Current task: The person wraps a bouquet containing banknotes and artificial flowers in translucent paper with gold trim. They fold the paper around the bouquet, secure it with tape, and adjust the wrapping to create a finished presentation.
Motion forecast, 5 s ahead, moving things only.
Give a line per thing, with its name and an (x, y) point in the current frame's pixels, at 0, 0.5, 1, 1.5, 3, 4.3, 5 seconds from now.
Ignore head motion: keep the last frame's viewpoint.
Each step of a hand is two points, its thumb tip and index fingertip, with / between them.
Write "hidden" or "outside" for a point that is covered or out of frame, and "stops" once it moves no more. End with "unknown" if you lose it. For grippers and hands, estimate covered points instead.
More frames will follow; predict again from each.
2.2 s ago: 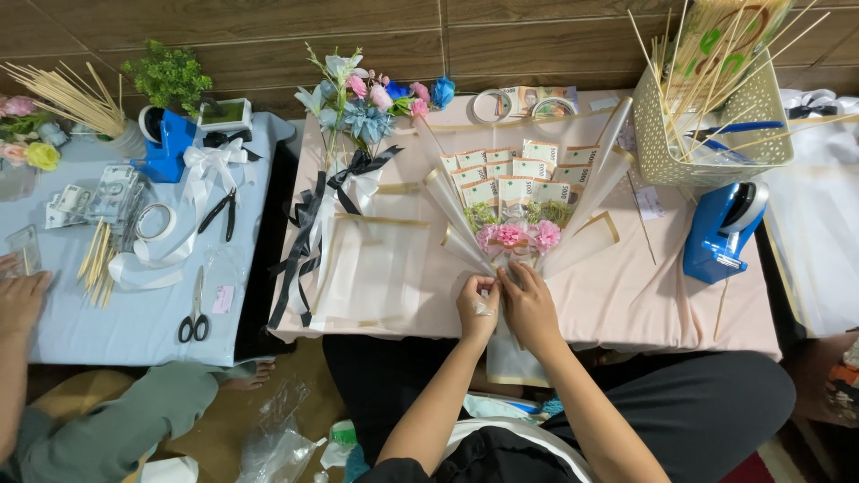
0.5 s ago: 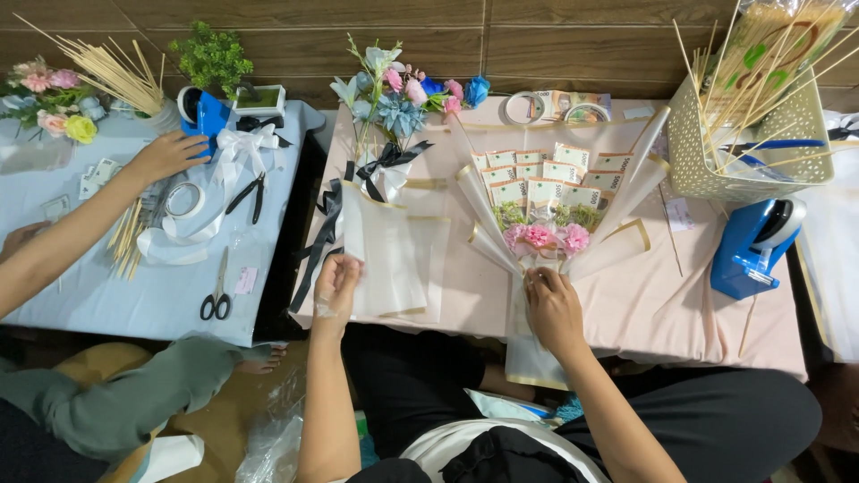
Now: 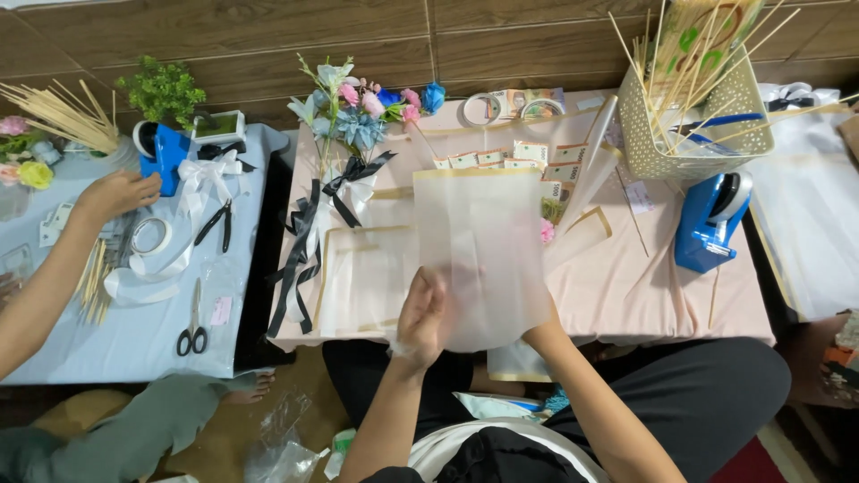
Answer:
translucent gold-trimmed wrapping sheet: (481, 258) (550, 259) (574, 272) (567, 280) (540, 284) (529, 275) (529, 277)
left hand: (449, 280)/(452, 293) (498, 267)/(497, 266) (515, 276)/(513, 281) (529, 289)/(524, 290) (531, 275)/(522, 267) (513, 282)/(527, 265) (522, 276)/(523, 267)
right hand: (503, 290)/(500, 288) (517, 279)/(523, 259) (611, 287)/(588, 270) (589, 283)/(589, 284) (566, 283)/(578, 257) (544, 285)/(543, 259) (546, 276)/(543, 263)

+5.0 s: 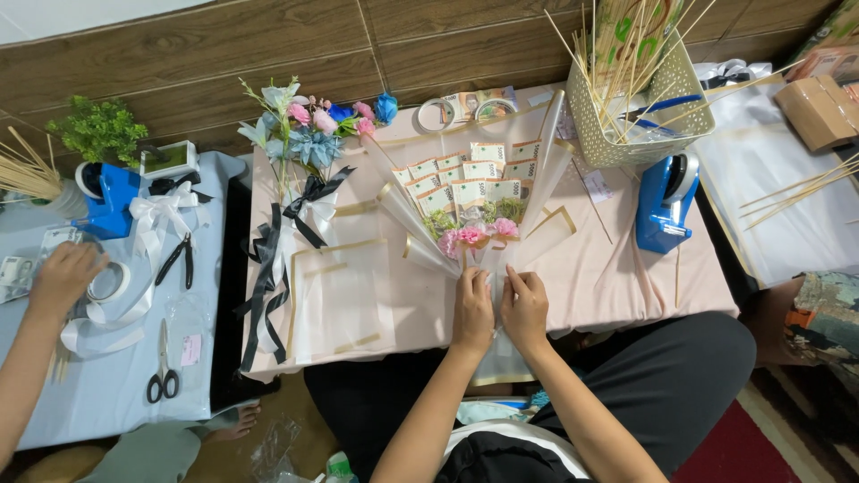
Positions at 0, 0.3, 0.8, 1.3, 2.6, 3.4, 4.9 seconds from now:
left hand: (487, 283)/(487, 274) (487, 284)/(488, 276) (483, 288)/(489, 277) (478, 292)/(485, 282) (475, 247)/(473, 246) (474, 296)/(468, 285) (479, 297)/(466, 284)
right hand: (511, 280)/(506, 268) (509, 278)/(506, 271) (509, 275)/(508, 276) (497, 285)/(490, 282) (491, 289)/(488, 280) (485, 292)/(483, 275) (488, 290)/(481, 277)

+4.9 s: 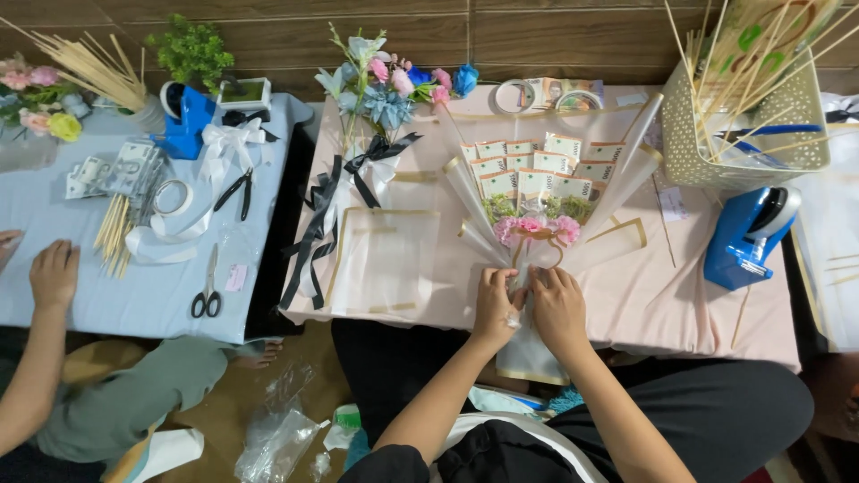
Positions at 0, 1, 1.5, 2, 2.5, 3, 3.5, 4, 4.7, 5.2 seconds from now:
translucent gold-trimmed wrapping sheet: (385, 262) (385, 262) (388, 262) (383, 254) (448, 244) (535, 273) (590, 292) (591, 283) (614, 296) (589, 289)
left hand: (524, 289)/(513, 274) (358, 267)/(326, 260) (358, 267)/(336, 265) (366, 269)/(359, 263) (432, 273)/(420, 276) (488, 274)/(487, 276) (549, 283)/(538, 286) (542, 275)/(540, 271) (555, 284)/(546, 284) (560, 281)/(558, 293)
right hand: (536, 285)/(531, 270) (537, 288)/(531, 270) (534, 292)/(531, 270) (537, 292)/(530, 273) (533, 295)/(528, 266) (534, 299)/(538, 274) (544, 291)/(547, 265) (544, 293)/(548, 263) (697, 325)/(659, 303) (618, 287)/(612, 291)

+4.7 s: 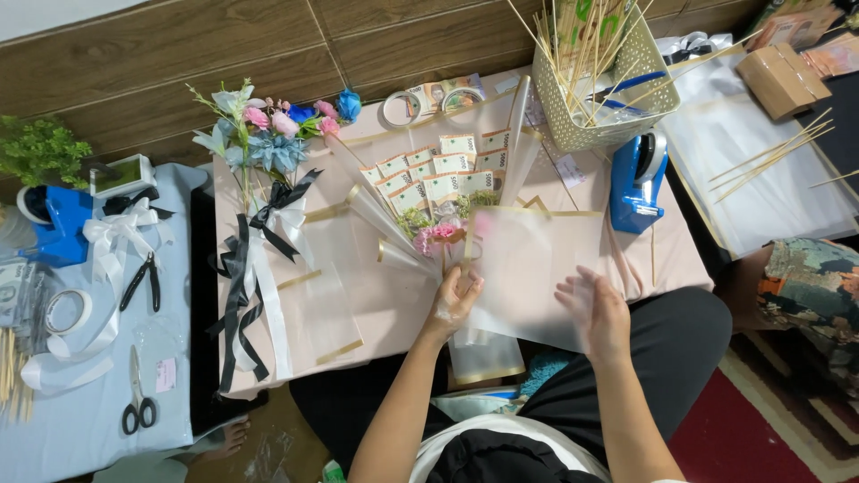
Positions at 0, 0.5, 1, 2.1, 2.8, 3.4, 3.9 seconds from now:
translucent gold-trimmed wrapping sheet: (537, 276) (512, 277) (497, 279) (497, 283) (522, 268) (472, 283) (470, 281)
left hand: (482, 281)/(475, 284) (485, 278)/(488, 288) (500, 286)/(491, 288) (500, 290)/(486, 291) (467, 277)/(469, 254) (444, 261)/(456, 250) (462, 274)/(452, 261)
right hand: (613, 281)/(578, 270) (535, 268)/(533, 272) (509, 272)/(516, 265) (482, 286)/(490, 282) (509, 263)/(512, 262) (465, 282)/(473, 282) (468, 278)/(479, 278)

